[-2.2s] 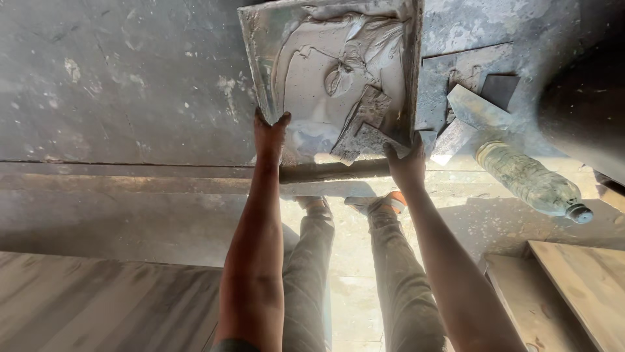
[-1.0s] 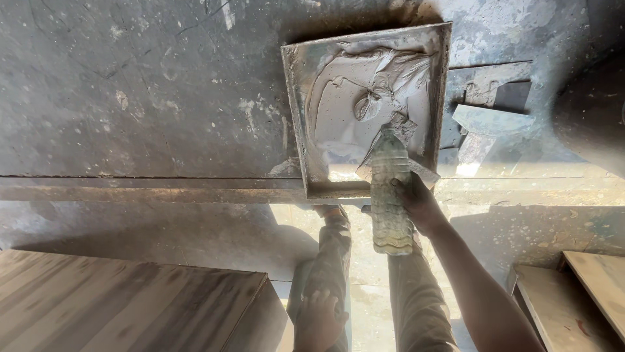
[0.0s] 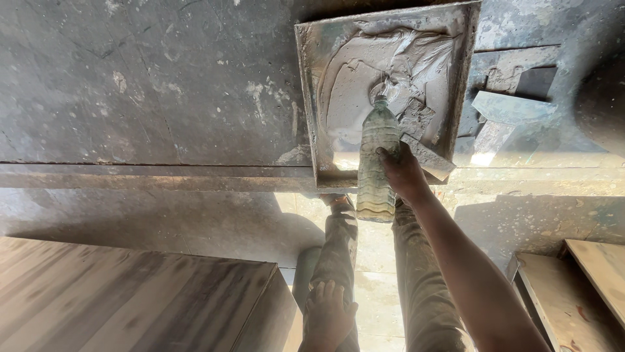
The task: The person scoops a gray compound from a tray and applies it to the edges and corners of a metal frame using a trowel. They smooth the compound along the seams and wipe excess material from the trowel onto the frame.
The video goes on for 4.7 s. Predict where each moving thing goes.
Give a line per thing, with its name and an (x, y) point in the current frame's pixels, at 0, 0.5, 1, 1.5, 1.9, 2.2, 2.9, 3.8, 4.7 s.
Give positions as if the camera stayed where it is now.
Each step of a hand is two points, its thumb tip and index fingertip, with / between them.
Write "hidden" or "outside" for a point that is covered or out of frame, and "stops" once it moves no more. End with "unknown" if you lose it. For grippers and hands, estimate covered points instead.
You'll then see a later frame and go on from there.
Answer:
plastic water bottle: (378, 162) (379, 195) (384, 193) (439, 192) (594, 180) (596, 175) stops
wide flat metal trowel: (412, 129) (412, 129) (412, 129) (412, 129) (412, 129) (412, 129) (402, 129) (377, 118) (429, 91)
left hand: (355, 307)/(340, 288) (355, 304)/(340, 288) (351, 303)/(336, 285) (347, 301)/(334, 282) (344, 300)/(331, 281) (356, 302)/(339, 284) (377, 212)/(356, 201) (374, 199)/(352, 182) (373, 197)/(351, 182)
right hand: (385, 153)/(387, 143) (380, 179)/(389, 178) (380, 185)/(395, 172) (439, 215)/(457, 189) (547, 178)/(579, 181) (540, 183)/(587, 194) (417, 152)/(407, 138) (393, 143)/(377, 125) (425, 95)/(435, 84)

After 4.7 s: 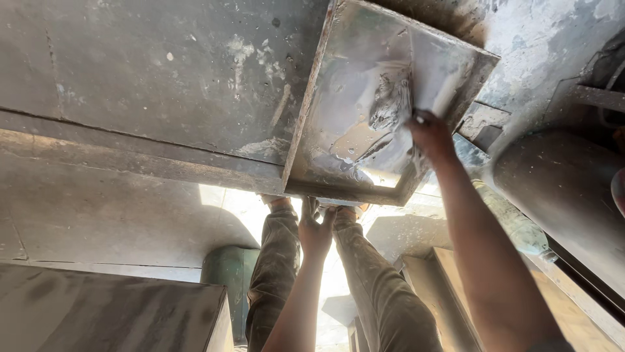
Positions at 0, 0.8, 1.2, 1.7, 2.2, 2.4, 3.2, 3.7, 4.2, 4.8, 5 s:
wide flat metal trowel: (410, 117) (389, 100) (386, 101) (373, 160) (370, 147) (406, 83) (379, 105) (406, 43) (348, 105) (415, 84) (413, 47)
right hand: (404, 120)/(409, 110) (415, 97)/(400, 96) (366, 140)/(376, 107) (369, 183)/(367, 156) (377, 177)/(366, 155) (391, 138)/(396, 111) (361, 137)/(375, 114) (405, 61)/(418, 40) (359, 142)/(346, 128) (403, 112)/(406, 86) (395, 61)/(406, 27)

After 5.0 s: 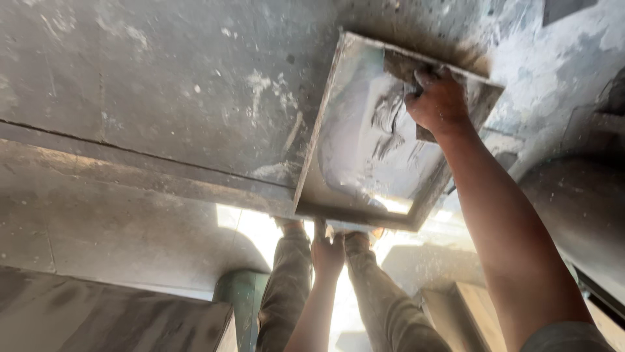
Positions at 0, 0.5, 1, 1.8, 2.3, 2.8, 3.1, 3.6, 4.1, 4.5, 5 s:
wide flat metal trowel: (422, 76) (396, 151) (375, 190) (374, 192) (373, 196) (358, 178) (389, 239) hidden outside outside outside
left hand: (339, 234)/(314, 209) (341, 234)/(314, 212) (339, 237)/(316, 210) (339, 240)/(317, 212) (339, 236)/(316, 207) (342, 241)/(317, 211) (294, 243)/(286, 218) unknown
right hand: (406, 90)/(415, 59) (390, 145)/(385, 146) (362, 211)/(367, 184) (363, 209)/(370, 185) (364, 205)/(366, 181) (349, 193)/(361, 180) (385, 267)/(395, 232) unknown

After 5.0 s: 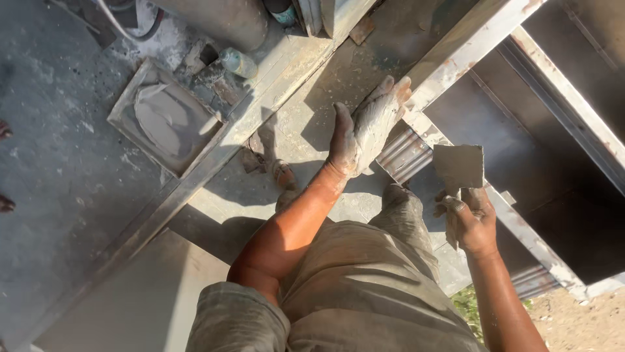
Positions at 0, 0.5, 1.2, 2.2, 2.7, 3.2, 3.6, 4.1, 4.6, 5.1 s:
wide flat metal trowel: (458, 171) (416, 170) (431, 128) (456, 70) (501, 82) (509, 42) (400, 134) (419, 147) (413, 175) (446, 180)
left hand: (334, 97)/(396, 72) (325, 118)/(346, 95) (327, 165)/(349, 154) (348, 172)/(363, 163) (349, 154)/(366, 145) (346, 88)/(371, 102) (281, 72)/(304, 89) (309, 90)/(321, 108) (319, 106)/(330, 126) (350, 150)/(353, 166)
right hand: (448, 201)/(450, 174) (439, 189)/(419, 159) (436, 150)/(422, 131) (468, 104)/(452, 85) (497, 111)/(483, 88) (479, 62)/(484, 41) (377, 146)/(381, 132) (387, 162)/(402, 144) (394, 183)/(403, 166) (414, 197)/(426, 179)

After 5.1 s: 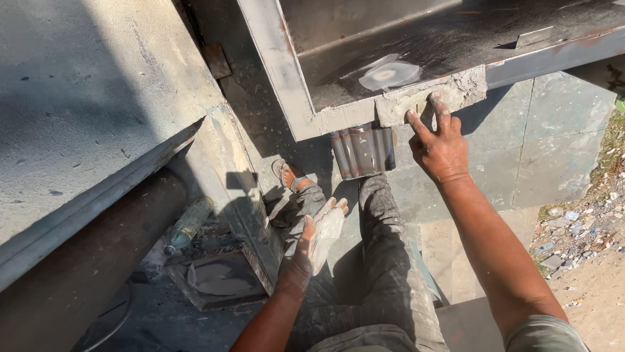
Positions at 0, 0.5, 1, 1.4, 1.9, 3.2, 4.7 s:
wide flat metal trowel: (432, 96) (477, 117) (605, 60) (409, 99) (563, 99) (364, 126) (368, 119)
left hand: (304, 218)/(333, 202) (338, 206)/(364, 195) (330, 182)/(368, 178) (216, 187)/(267, 178) (175, 171)/(231, 165) (240, 173)/(265, 163) (250, 189)/(274, 169)
right hand: (422, 149)/(410, 124) (463, 153)/(456, 125) (564, 87)/(594, 57) (386, 117)/(404, 100) (519, 118)/(540, 106) (354, 172)/(351, 140) (361, 167)/(355, 134)

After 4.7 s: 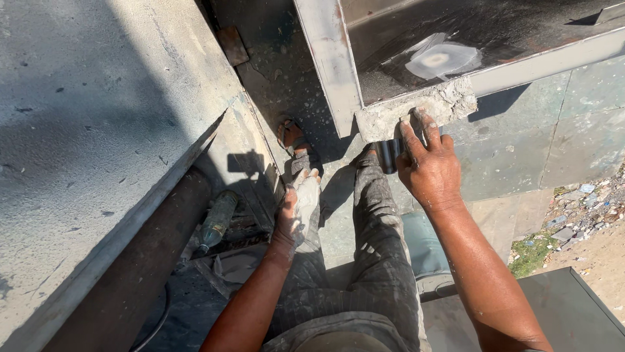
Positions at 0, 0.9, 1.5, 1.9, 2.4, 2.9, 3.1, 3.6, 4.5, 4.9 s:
wide flat metal trowel: (417, 110) (509, 95) (488, 241) outside outside outside outside outside outside (579, 24)
left hand: (291, 187)/(309, 164) (279, 176)/(306, 167) (338, 158)/(348, 124) (517, 167)/(522, 159) outside outside outside (618, 126)/(599, 124) (576, 152)/(572, 143) (624, 164)/(615, 129)
right hand: (408, 161)/(403, 126) (470, 115)/(484, 103) (467, 276)/(460, 258) outside outside outside outside outside outside (624, 60)/(606, 53)

